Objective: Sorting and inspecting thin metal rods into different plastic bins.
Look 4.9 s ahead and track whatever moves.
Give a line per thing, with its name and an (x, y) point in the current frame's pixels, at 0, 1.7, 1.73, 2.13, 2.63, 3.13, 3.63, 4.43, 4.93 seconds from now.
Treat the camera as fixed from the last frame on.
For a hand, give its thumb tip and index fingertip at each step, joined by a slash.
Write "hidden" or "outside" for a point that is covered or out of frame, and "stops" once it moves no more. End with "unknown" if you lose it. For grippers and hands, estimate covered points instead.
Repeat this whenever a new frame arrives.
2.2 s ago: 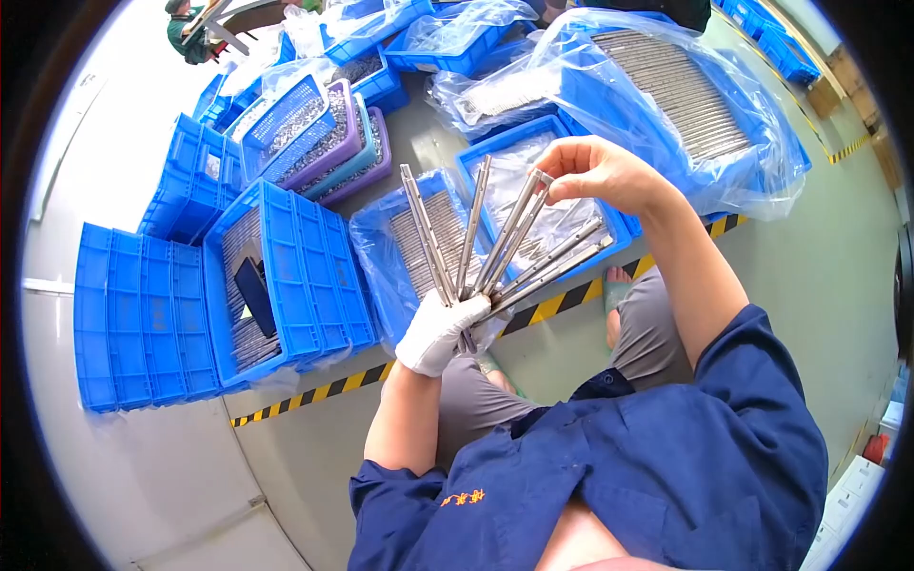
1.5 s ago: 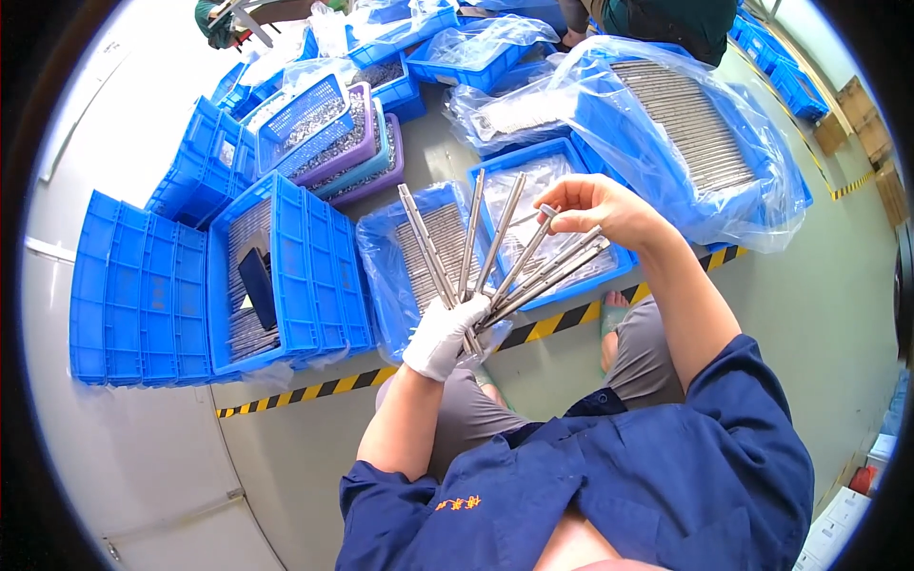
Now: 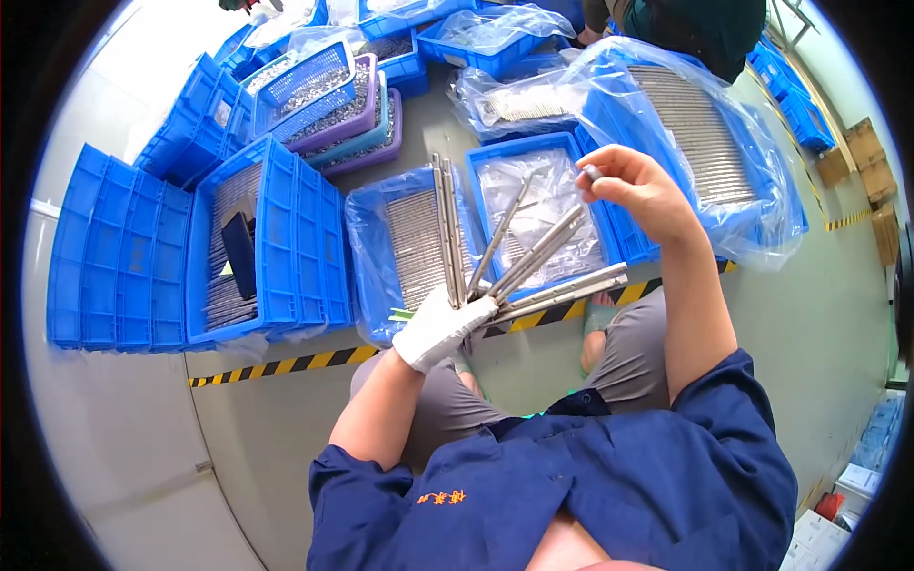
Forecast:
bunch of thin metal rods: (488, 266) (504, 276) (504, 279) (511, 278) (522, 296) (548, 327) (555, 320) (555, 322) (456, 265)
small metal ring gauge: (591, 173) (551, 206) (551, 207) (560, 205) (599, 178) (566, 212) (574, 179) (590, 189) hidden
left hand: (491, 306)/(496, 305) (503, 312)/(505, 310) (502, 312)/(505, 311) (512, 318)/(514, 310) (511, 336)/(519, 329) (531, 376)/(547, 354) (533, 377)/(549, 355) (537, 381)/(544, 350) (483, 288)/(487, 290)
right hand: (592, 183)/(580, 168) (555, 218)/(544, 206) (555, 219)/(544, 207) (562, 218)/(552, 204) (594, 196)/(576, 181) (570, 222)/(551, 208) (579, 189)/(557, 179) (593, 203)/(579, 184) (501, 252)/(486, 229)

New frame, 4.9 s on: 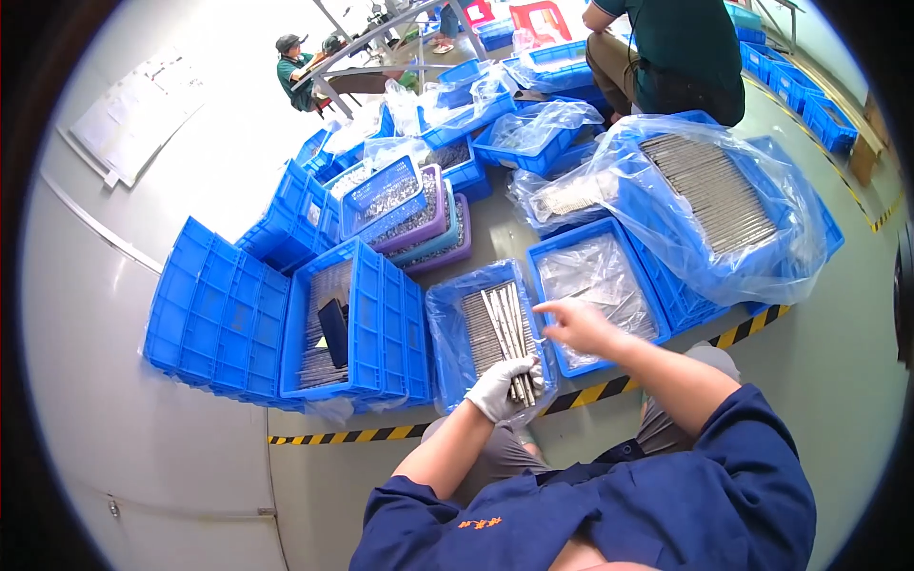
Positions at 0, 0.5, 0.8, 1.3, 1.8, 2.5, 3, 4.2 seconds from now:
bunch of thin metal rods: (511, 343) (528, 368) (578, 289) (565, 320) (510, 318) (512, 321) (516, 324) (526, 329)
small metal ring gauge: hidden hidden hidden hidden (590, 295) (577, 261) (568, 272) (591, 263)
left hand: (533, 360)/(538, 362) (492, 339)/(532, 348) (507, 310)/(540, 306) (562, 352)/(602, 355) (525, 341)/(535, 345) (523, 351)/(529, 360) (532, 355)/(534, 362) (529, 361)/(528, 370)
right hand: (549, 330)/(536, 312) (535, 341)/(543, 337) (552, 291)/(552, 293) (545, 318)/(541, 324) (574, 277)/(565, 279) (576, 272)/(561, 258) (567, 278)/(557, 259) (591, 279)/(582, 265)

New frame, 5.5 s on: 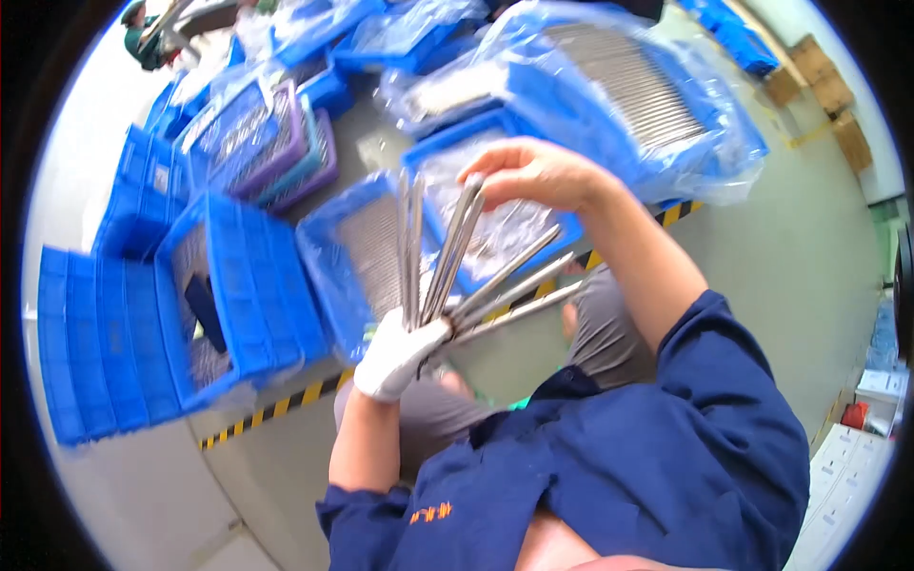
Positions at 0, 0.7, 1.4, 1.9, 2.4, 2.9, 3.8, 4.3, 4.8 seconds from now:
bunch of thin metal rods: (457, 278) (454, 284) (460, 294) (496, 309) (488, 312) (488, 311) (500, 321) (500, 322) (404, 267)
small metal ring gauge: (474, 180) (491, 173) (491, 204) (478, 201) (482, 213) (475, 221) (489, 218) (487, 216) (492, 191)
left hand: (445, 329)/(452, 322) (449, 331)/(454, 323) (461, 335)/(467, 330) (475, 355)/(482, 350) (480, 357)/(485, 342) (479, 355)/(482, 349) (491, 363)/(491, 351) (490, 364)/(490, 364) (429, 306)/(438, 312)
right hand: (480, 198)/(459, 187) (493, 192)/(475, 180) (500, 214)/(479, 195) (485, 208)/(467, 201) (492, 231)/(475, 214) (485, 237)/(472, 220) (496, 231)/(476, 211) (499, 233)/(469, 211) (477, 178)/(470, 175)

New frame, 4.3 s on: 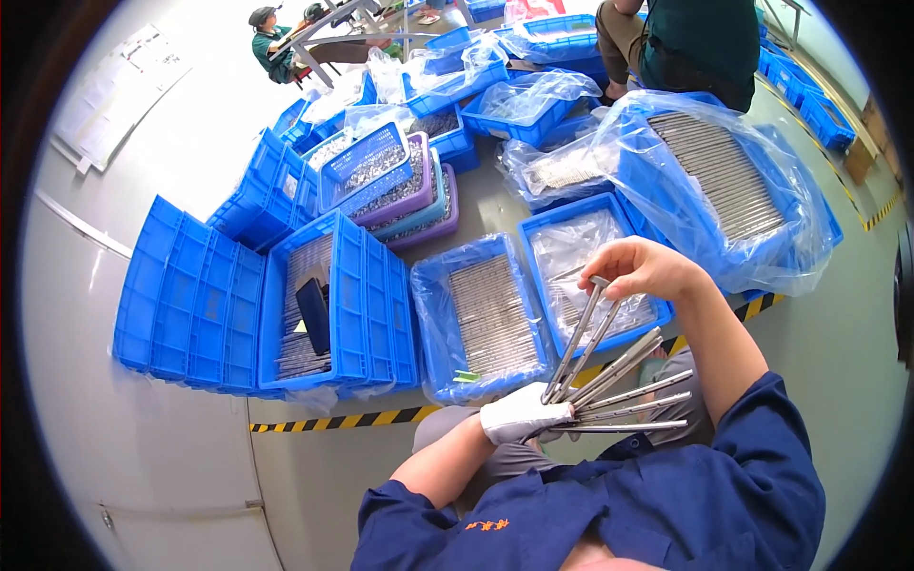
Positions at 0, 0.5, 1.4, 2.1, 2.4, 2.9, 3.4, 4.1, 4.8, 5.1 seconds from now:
bunch of thin metal rods: (593, 377) (521, 313) (517, 311) (523, 313) (525, 312) (524, 311) (521, 307) (552, 335) (576, 437) (452, 299)
small metal ring gauge: (600, 281) (604, 261) hidden hidden hidden hidden hidden hidden (665, 349) (672, 310)
left hand: (576, 411)/(575, 414) (536, 350)/(542, 358) (537, 346)/(541, 346) (541, 351)/(541, 348) (543, 349)/(541, 344) (538, 352)/(537, 348) (537, 345)/(539, 340) (566, 349)/(582, 345) (594, 490)/(601, 467) (466, 342)/(456, 333)
right hand: (608, 297)/(586, 275) (594, 248)/(588, 244) (557, 292)/(545, 292) (559, 284)/(556, 283) (557, 277)/(559, 278) (554, 282)/(552, 284) (560, 273)/(557, 278) (585, 389)/(556, 389) (649, 335)/(638, 320) (650, 298)/(638, 283)

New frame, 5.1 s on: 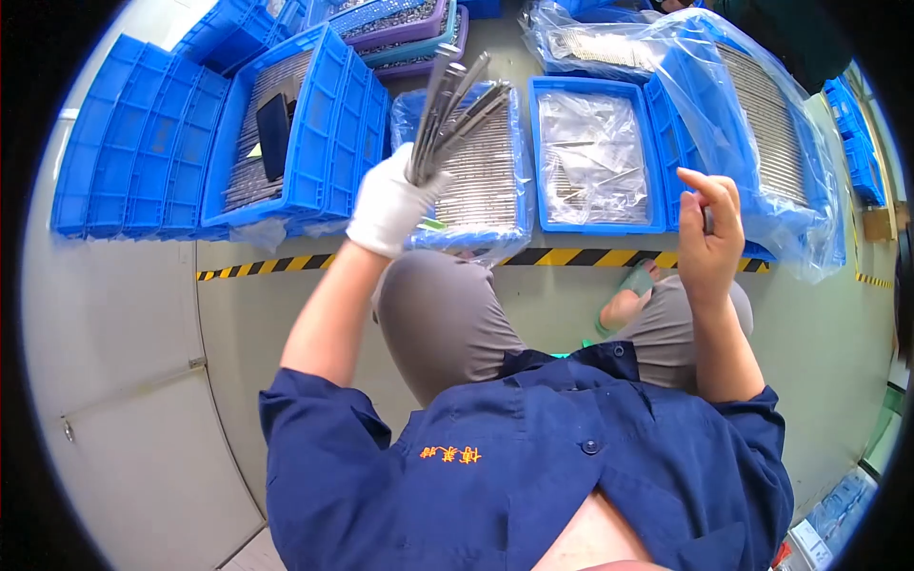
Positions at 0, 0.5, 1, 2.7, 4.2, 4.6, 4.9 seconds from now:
bunch of thin metal rods: (443, 126) (460, 136) (473, 133) (474, 131) hidden hidden hidden
left hand: (448, 180)/(438, 167) (438, 139)/(440, 139) (455, 141)/(462, 133) (463, 144)/(443, 128) (706, 87)/(707, 67) (725, 86)/(728, 60) (718, 83)/(717, 56)
right hand: (687, 196)/(682, 173) (681, 184)/(677, 168) (666, 179)/(662, 173) (636, 191)/(630, 189) (656, 234)/(649, 225) (700, 246)/(691, 239) (710, 249)/(699, 243)

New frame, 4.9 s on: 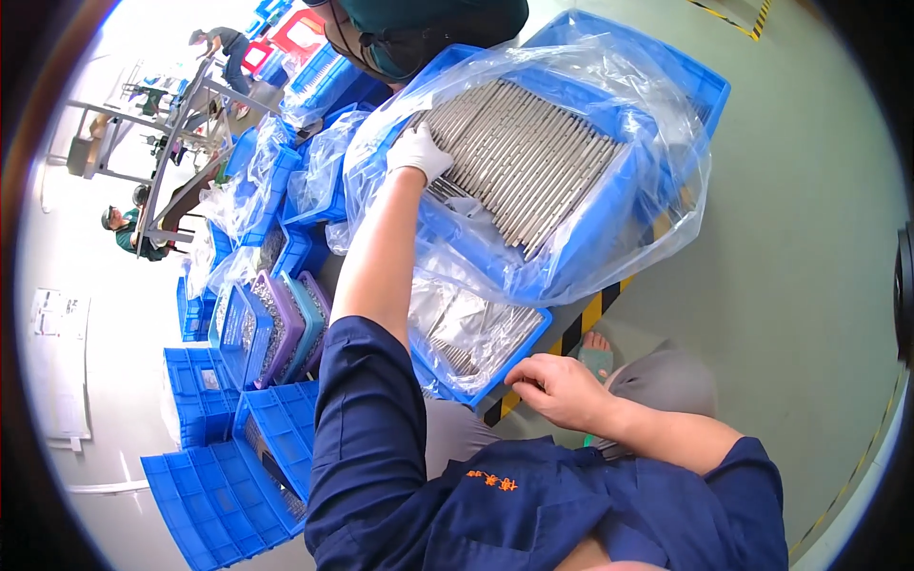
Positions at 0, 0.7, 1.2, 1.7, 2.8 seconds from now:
bunch of thin metal rods: (446, 126) (452, 114) (430, 201) (334, 445) (369, 409)
left hand: (446, 154)/(424, 127) (439, 121)/(434, 119) (400, 240)/(397, 227) (386, 477)/(388, 459) (360, 440)/(371, 423)
right hand: (521, 385)/(515, 382) (520, 398)/(514, 392) (483, 436)/(479, 429) (371, 438)/(368, 422) (348, 394)/(354, 395)

